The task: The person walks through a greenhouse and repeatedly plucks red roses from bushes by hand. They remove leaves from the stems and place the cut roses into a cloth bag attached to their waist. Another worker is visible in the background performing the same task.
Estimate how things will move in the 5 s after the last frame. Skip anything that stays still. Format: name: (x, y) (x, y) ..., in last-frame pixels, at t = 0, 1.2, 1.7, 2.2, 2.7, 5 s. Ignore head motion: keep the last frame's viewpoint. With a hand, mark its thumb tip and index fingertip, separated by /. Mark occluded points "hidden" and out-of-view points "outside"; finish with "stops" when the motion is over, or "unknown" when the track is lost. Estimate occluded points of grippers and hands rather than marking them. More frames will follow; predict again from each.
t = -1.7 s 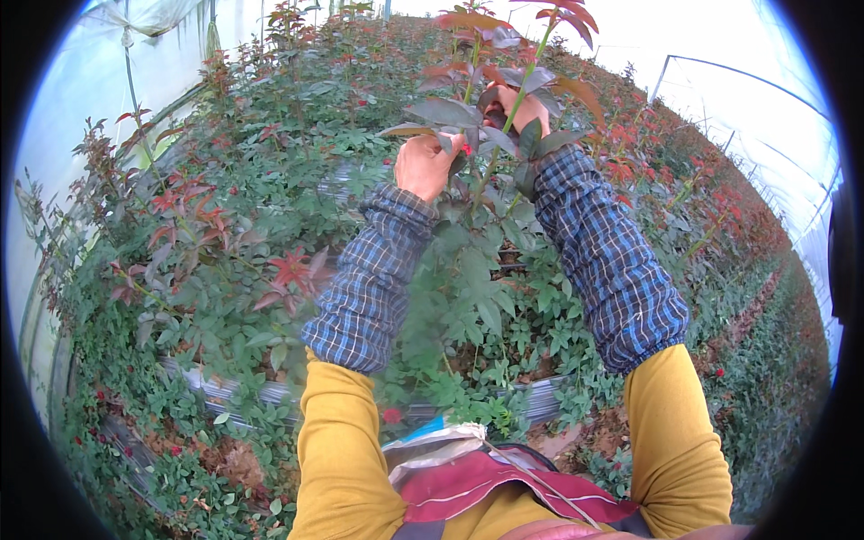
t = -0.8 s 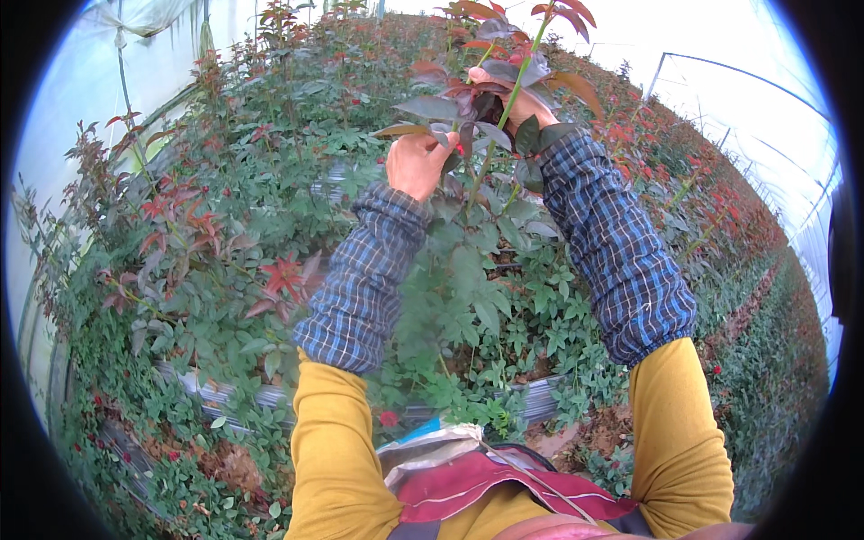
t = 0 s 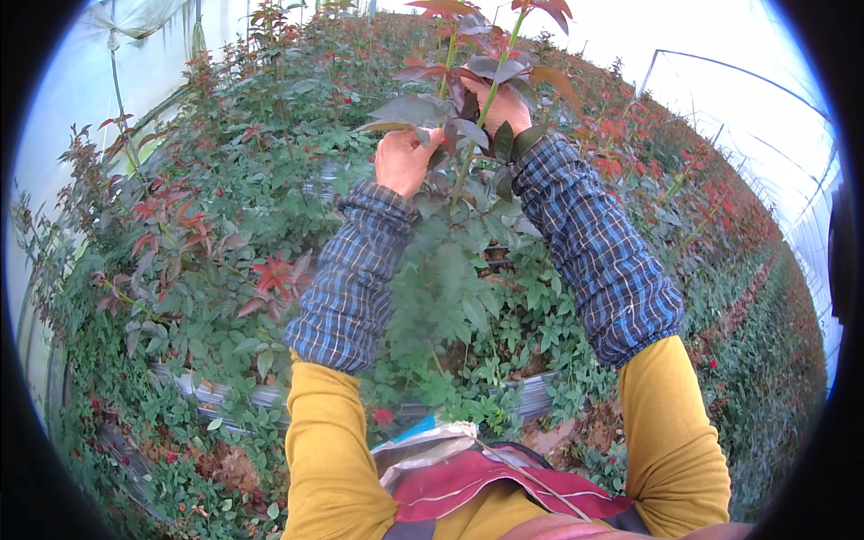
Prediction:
bunch of red rose leaves: (471, 100) (466, 76) (600, 51) hidden hidden hidden
left hand: (439, 134)/(428, 143) (431, 133)/(418, 138) (427, 137)/(424, 138) (423, 138)/(424, 135) (379, 194)/(374, 172) (559, 205)/(549, 191)
right hand: (456, 87)/(456, 76) (454, 85)/(455, 72) (559, 48)/(554, 38) (499, 46)/(502, 43) (491, 100)/(498, 100) (616, 215)/(611, 208)

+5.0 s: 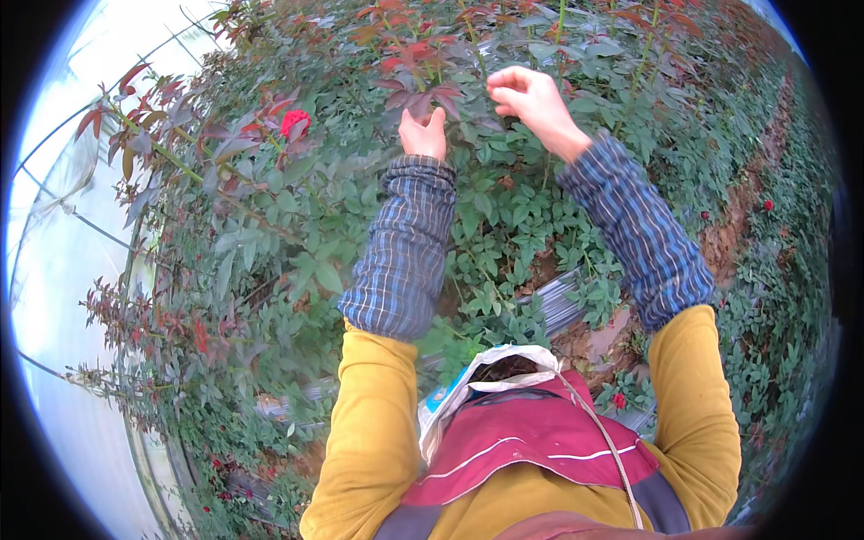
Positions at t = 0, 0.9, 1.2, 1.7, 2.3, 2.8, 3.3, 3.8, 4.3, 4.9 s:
bunch of short green rose shoots: hidden (515, 84) (504, 85) (484, 98) (489, 115) (473, 113) (459, 100) (465, 92) (486, 105) (492, 84)
left hand: (439, 110)/(423, 100) (443, 122)/(442, 121) (445, 123)/(446, 122) (456, 134)/(450, 129) (458, 142)/(452, 135) (459, 141)/(455, 132) (457, 139)/(458, 136) (454, 144)/(455, 135) (455, 150)/(451, 135) (460, 136)/(469, 133)
right hand: (494, 92)/(490, 85) (497, 90)/(503, 90) (486, 96)/(491, 93) (461, 114)/(465, 110) (467, 123)/(464, 124) (461, 120)/(460, 114) (457, 127)/(464, 117) (456, 119)/(464, 113) (464, 119)/(461, 123) (475, 108)/(475, 105)

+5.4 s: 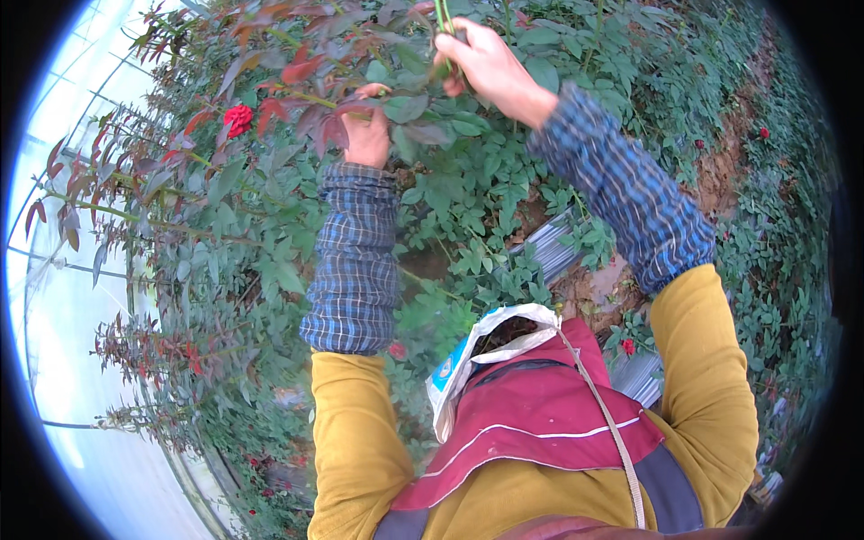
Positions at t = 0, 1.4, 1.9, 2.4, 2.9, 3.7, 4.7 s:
left hand: (375, 99)/(377, 95) (340, 113)/(326, 101) (396, 104)/(396, 91) (364, 101)/(361, 91) (426, 119)/(427, 114) (421, 120)/(423, 116) (413, 124)/(415, 120)
right hand: (430, 49)/(430, 56) (528, 343)/(532, 337) (447, 146)/(449, 121) (421, 84)/(432, 68) (409, 111)/(416, 92) (411, 133)/(404, 117) (378, 164)/(373, 133)

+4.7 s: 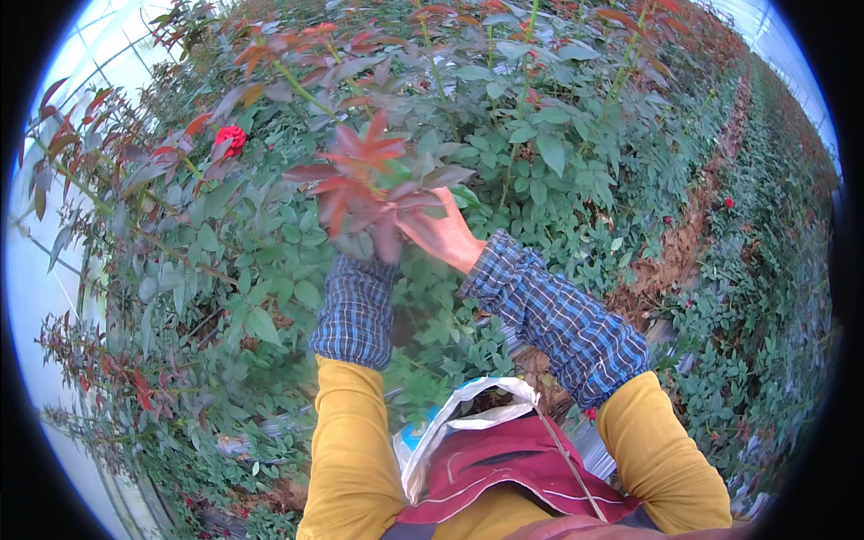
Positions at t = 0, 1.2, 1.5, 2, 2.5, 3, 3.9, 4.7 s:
thin leafy rose shoot: hidden (276, 194) (348, 277) (469, 397) (450, 388) (467, 390) hidden hidden
left hand: (404, 188)/(406, 183) (341, 192)/(344, 193) (396, 307)/(402, 309) (456, 438)/(460, 434) (446, 418)/(450, 409) (427, 417)/(419, 416) (322, 184)/(324, 176) (375, 159)/(381, 150)
right hand: (380, 223)/(375, 190) (501, 366)/(498, 367) (525, 391)/(521, 391) (512, 396)/(512, 389) (493, 380)/(493, 377) (489, 387)/(496, 386) (482, 269)/(476, 263) (390, 154)/(393, 143)

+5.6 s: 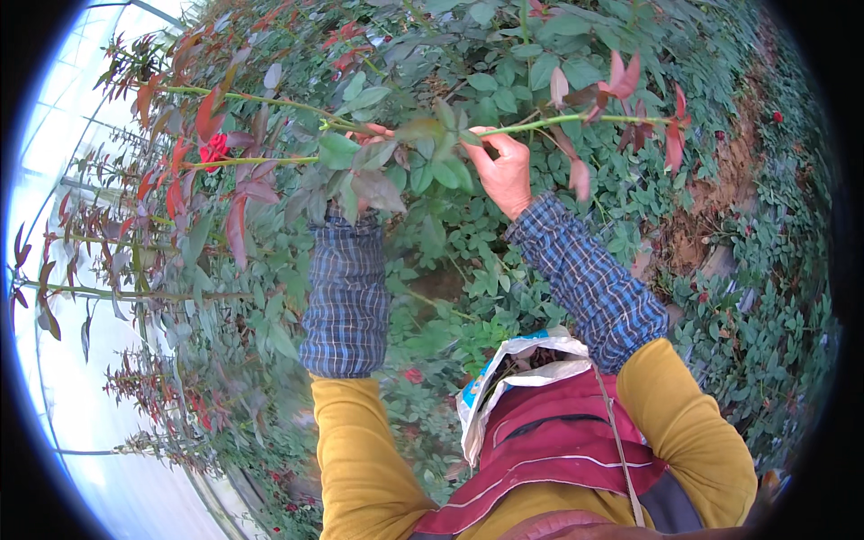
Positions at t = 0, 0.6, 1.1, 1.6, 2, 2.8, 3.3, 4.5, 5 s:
long rose stem with red leaves: (553, 121) (547, 190) (536, 239) (592, 259) (612, 350) (513, 362) hidden hidden hidden
left hand: (373, 138)/(375, 129) (385, 130)/(408, 115) (353, 133)/(383, 109) (380, 190)/(374, 173) (478, 407)/(471, 390) (478, 345)/(478, 347) (538, 374)/(531, 370) outside outside
right hand: (468, 142)/(469, 132) (504, 166)/(501, 167) (519, 228)/(516, 227) (537, 292)/(537, 280) (535, 364)/(535, 359) (545, 371)/(544, 361) (542, 352)/(541, 342) outside (521, 16)/(515, 7)

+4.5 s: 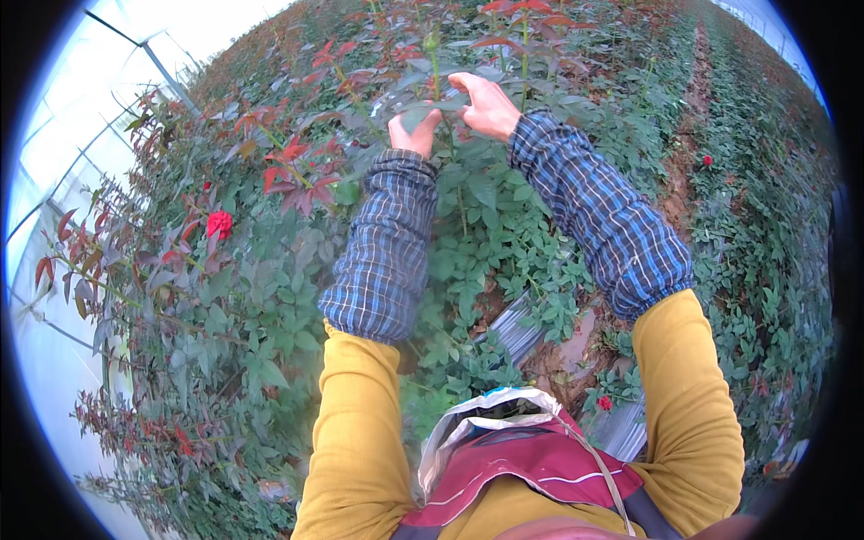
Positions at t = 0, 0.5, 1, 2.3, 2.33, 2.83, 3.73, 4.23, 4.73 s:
left hand: (437, 117)/(430, 107) (439, 130)/(433, 120) (453, 146)/(448, 136) (457, 141)/(455, 132) (455, 142)/(455, 132) (454, 140)/(456, 127) (361, 97)/(338, 94) (359, 127)/(353, 124) (378, 164)/(362, 151)
right hand: (462, 111)/(452, 83) (445, 146)/(442, 138) (459, 139)/(457, 135) (457, 127)/(447, 109) (454, 132)/(440, 114) (459, 122)/(455, 117) (601, 372)/(598, 363) (552, 315)/(549, 332) (400, 169)/(381, 153)

